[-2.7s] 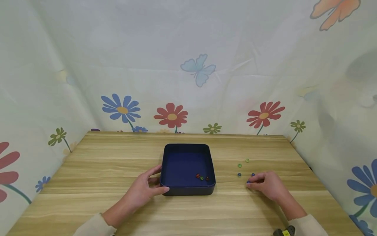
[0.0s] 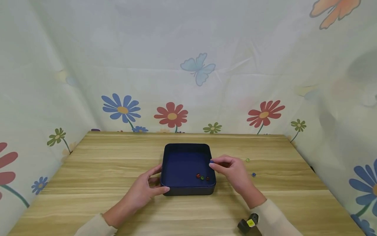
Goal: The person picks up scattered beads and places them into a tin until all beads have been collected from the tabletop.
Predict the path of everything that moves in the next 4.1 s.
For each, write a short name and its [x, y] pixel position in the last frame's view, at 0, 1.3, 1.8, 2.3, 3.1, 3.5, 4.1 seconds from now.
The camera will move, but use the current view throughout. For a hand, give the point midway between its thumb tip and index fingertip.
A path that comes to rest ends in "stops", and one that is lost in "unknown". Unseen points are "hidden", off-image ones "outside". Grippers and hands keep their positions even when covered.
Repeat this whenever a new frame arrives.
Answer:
blue glass bead: [211, 161] [192, 152] [186, 152] [183, 155] [182, 159] stops
right hand: [206, 161] [188, 153] [182, 152] [178, 155] [178, 160] stops

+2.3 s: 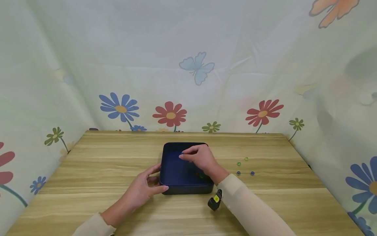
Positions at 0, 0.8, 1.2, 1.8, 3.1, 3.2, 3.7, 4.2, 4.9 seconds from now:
right hand: [177, 154] [177, 159] [177, 160] [177, 160] [179, 156] [179, 155] [192, 149] [207, 150] [231, 150]

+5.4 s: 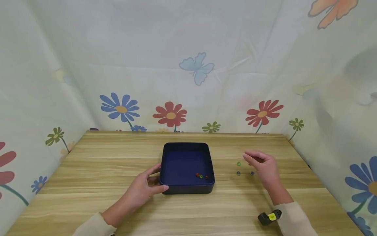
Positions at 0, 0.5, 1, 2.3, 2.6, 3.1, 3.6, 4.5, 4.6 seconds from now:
right hand: [240, 152] [244, 156] [246, 162] [246, 171] [246, 172] [246, 172] [246, 173] [244, 173] [243, 172]

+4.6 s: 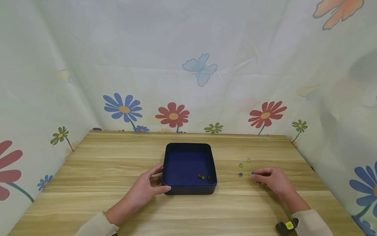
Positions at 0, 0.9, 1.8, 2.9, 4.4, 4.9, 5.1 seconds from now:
blue glass bead: [253, 173] [246, 172] [241, 170] [232, 168] [220, 160] [214, 159] [211, 158]
right hand: [245, 173] [240, 171] [234, 170] [226, 167] [214, 160] [209, 158] [206, 158]

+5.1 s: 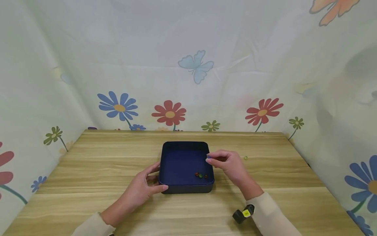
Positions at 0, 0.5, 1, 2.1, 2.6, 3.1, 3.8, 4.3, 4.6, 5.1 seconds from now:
blue glass bead: [209, 157] [204, 155] [199, 154] [188, 153] [185, 155] [182, 156] [180, 160] stops
right hand: [203, 157] [199, 155] [193, 154] [183, 153] [180, 156] [177, 156] [176, 161] stops

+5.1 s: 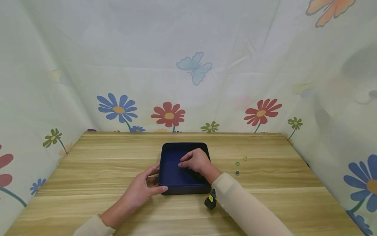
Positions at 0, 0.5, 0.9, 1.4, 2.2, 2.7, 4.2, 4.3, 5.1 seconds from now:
blue glass bead: [180, 162] [181, 162] hidden hidden [194, 172] stops
right hand: [176, 162] [177, 162] [178, 159] [182, 155] [197, 149] [209, 149] [242, 145] [242, 145] [239, 152]

